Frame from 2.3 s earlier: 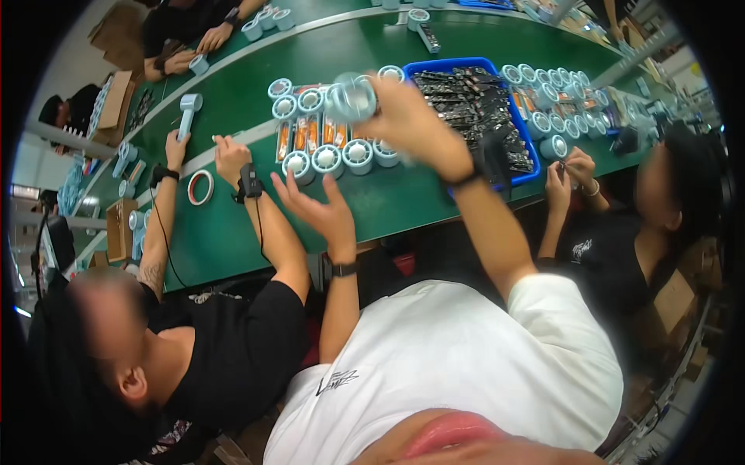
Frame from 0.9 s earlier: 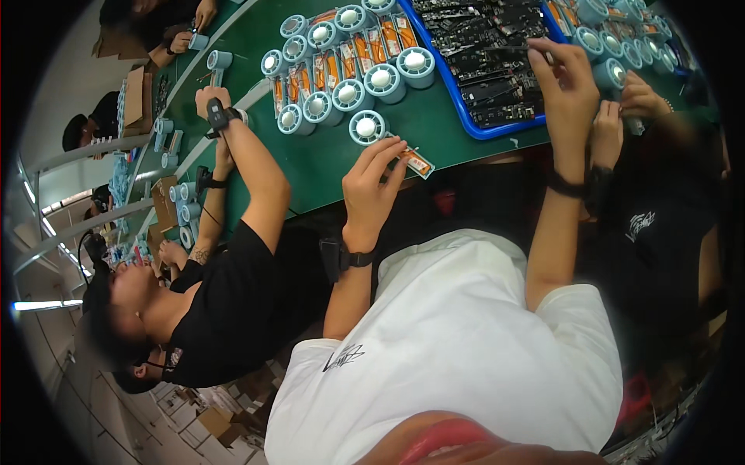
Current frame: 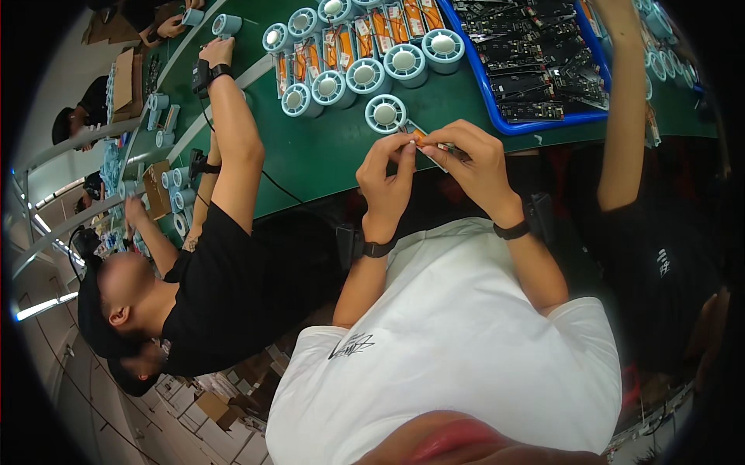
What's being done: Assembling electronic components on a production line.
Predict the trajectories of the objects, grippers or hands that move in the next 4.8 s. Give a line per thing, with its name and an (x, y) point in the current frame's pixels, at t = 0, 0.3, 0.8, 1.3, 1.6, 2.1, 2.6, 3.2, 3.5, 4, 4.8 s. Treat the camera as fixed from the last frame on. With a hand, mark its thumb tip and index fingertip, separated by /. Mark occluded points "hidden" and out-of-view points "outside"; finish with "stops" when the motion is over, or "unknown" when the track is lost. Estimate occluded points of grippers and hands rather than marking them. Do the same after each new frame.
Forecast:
small black circuit board: (448, 145) (454, 144) (450, 144) (452, 143) (453, 140) (439, 115) (447, 112) (439, 120) (438, 118) (443, 120) (442, 123)
bunch of light blue handheld fans: (293, 67) (293, 67) (293, 67) (293, 67) (293, 67) (293, 67) (293, 67) (310, 55) (306, 53) (284, 54) (277, 54)
left hand: (411, 147)/(409, 137) (416, 141)/(415, 133) (425, 142)/(424, 132) (428, 144)/(425, 135) (428, 140)/(425, 133) (430, 140)/(427, 130) (306, 66)/(252, 58) (321, 50)/(269, 37) (320, 51)/(273, 39) (311, 58)/(264, 53) (308, 55)/(259, 53)
right hand: (426, 151)/(429, 141) (433, 150)/(432, 134) (425, 155)/(434, 127) (431, 149)/(441, 129) (435, 145)/(441, 128) (447, 122)/(437, 102) (447, 115)/(437, 96) (437, 123)/(429, 108) stops

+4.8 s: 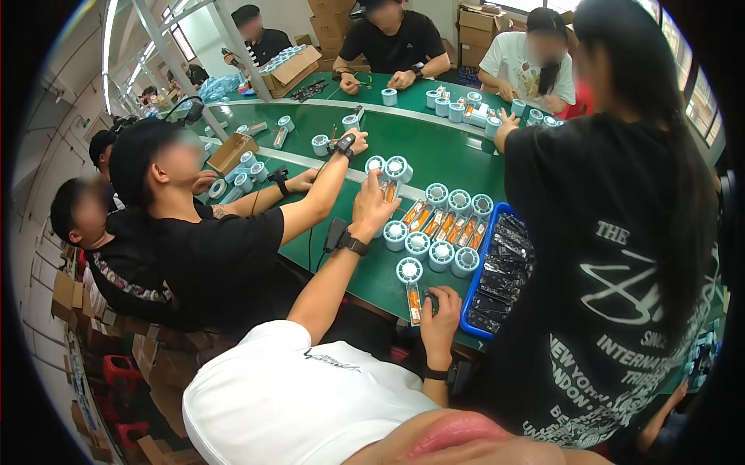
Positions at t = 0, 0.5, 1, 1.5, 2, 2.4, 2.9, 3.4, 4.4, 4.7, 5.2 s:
small black circuit board: (431, 301) (432, 307) (429, 316) (432, 326) (436, 317) (427, 302) (429, 299) (435, 291) (440, 308) (431, 300) (430, 301)
bunch of light blue handheld fans: (385, 181) (408, 124) (411, 96) (425, 92) hidden hidden hidden hidden hidden hidden hidden
left hand: (398, 200)/(380, 171) (425, 137)/(403, 112) (423, 102)/(409, 84) (425, 99)/(419, 89) (434, 75)/(424, 76) (428, 184)/(411, 207) (400, 301)/(378, 324) (404, 298)/(398, 293) (417, 301)/(418, 295) stops
right hand: (429, 300)/(431, 291) (432, 305)/(435, 294) (446, 318)/(447, 301) (443, 331)/(443, 318) (448, 317)/(446, 306) (444, 300)/(440, 288) (424, 295)/(432, 286) (430, 292)/(436, 280) (423, 306)/(429, 298) (424, 303)/(428, 286) (425, 307)/(434, 292)

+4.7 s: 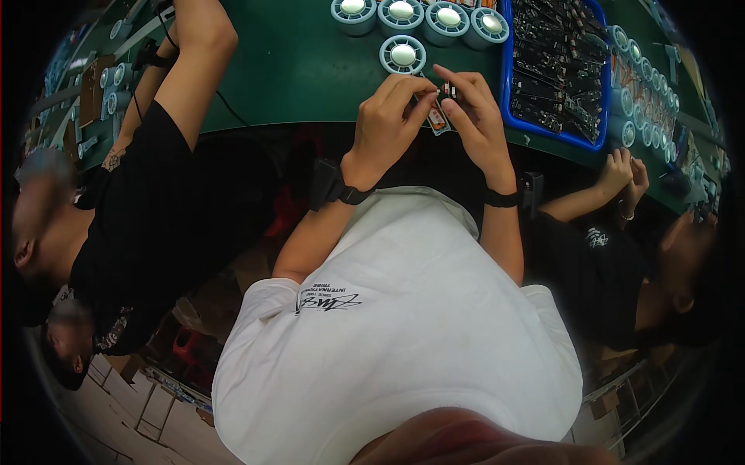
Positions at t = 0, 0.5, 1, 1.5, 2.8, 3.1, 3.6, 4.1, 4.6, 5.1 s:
left hand: (431, 96)/(429, 87) (431, 92)/(429, 85) (431, 96)/(431, 90) (428, 98)/(434, 92) (430, 103)/(434, 91) (429, 101)/(428, 93) (430, 94)/(426, 87) (431, 95)/(428, 92) (412, 87)/(403, 63) (420, 93)/(426, 84)
right hand: (440, 99)/(438, 73) (442, 103)/(446, 78) (440, 103)/(444, 82) (445, 107)/(442, 98) (461, 76)/(451, 72) (454, 86)/(442, 73) (439, 100)/(437, 77) (439, 102)/(431, 85) (447, 101)/(445, 86) (451, 93)/(456, 80)

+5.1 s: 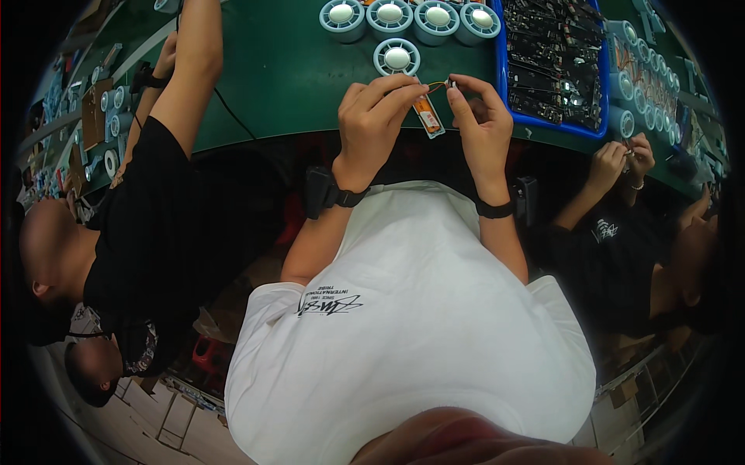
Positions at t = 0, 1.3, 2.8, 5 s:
small black circuit board: (452, 86) (449, 99) (446, 83) (430, 99)
left hand: (416, 95)/(421, 86) (429, 102)/(426, 95) (412, 87)/(405, 81) (395, 96)/(396, 69)
right hand: (448, 93)/(453, 79) (436, 105)/(447, 96) (426, 83)/(434, 80) (421, 105)/(434, 89)

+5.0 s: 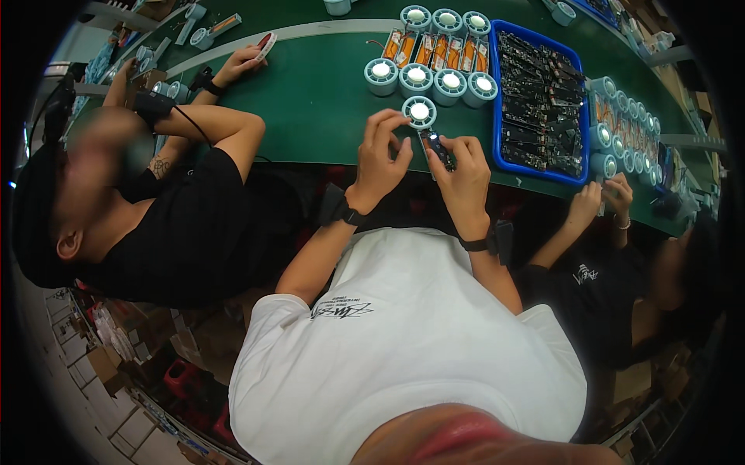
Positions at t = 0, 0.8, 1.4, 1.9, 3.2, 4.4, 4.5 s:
light blue handheld fan with orange battery: (424, 124) (426, 126) (431, 124) (420, 151) (519, 1) hidden hidden
light blue handheld fan with orange battery: hidden hidden outside outside outside (438, 40) (401, 90)
left hand: (411, 144)/(415, 122) (425, 139)/(416, 113) (425, 136)/(417, 111) (381, 132)/(379, 120) (403, 149)/(405, 144) (401, 132)/(401, 122) (378, 123)/(378, 110)
right hand: (432, 153)/(443, 141) (428, 151)/(439, 139) (428, 155)/(441, 139) (425, 181)/(436, 161) (512, 16)/(524, 8) (452, 59)/(447, 6) (423, 105)/(407, 62)

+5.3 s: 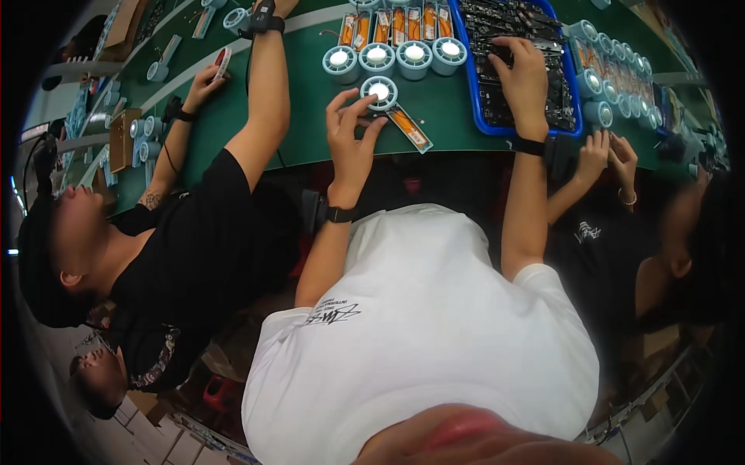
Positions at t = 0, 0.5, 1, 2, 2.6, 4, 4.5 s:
small black circuit board: (501, 55) (498, 72) (437, 104) (421, 107) (420, 118) (421, 106) (421, 110)
left hand: (383, 119)/(376, 96) (404, 134)/(406, 118) (401, 119)/(400, 113) (398, 114)/(397, 108) (401, 114)/(401, 108) (413, 126)/(410, 117) (408, 120)/(407, 114)
right hand: (497, 52)/(498, 36) (501, 84)/(494, 72) (435, 123)/(437, 111) (422, 125)/(414, 96) (421, 132)/(410, 103) (427, 109)/(415, 103) (426, 117)/(418, 101)

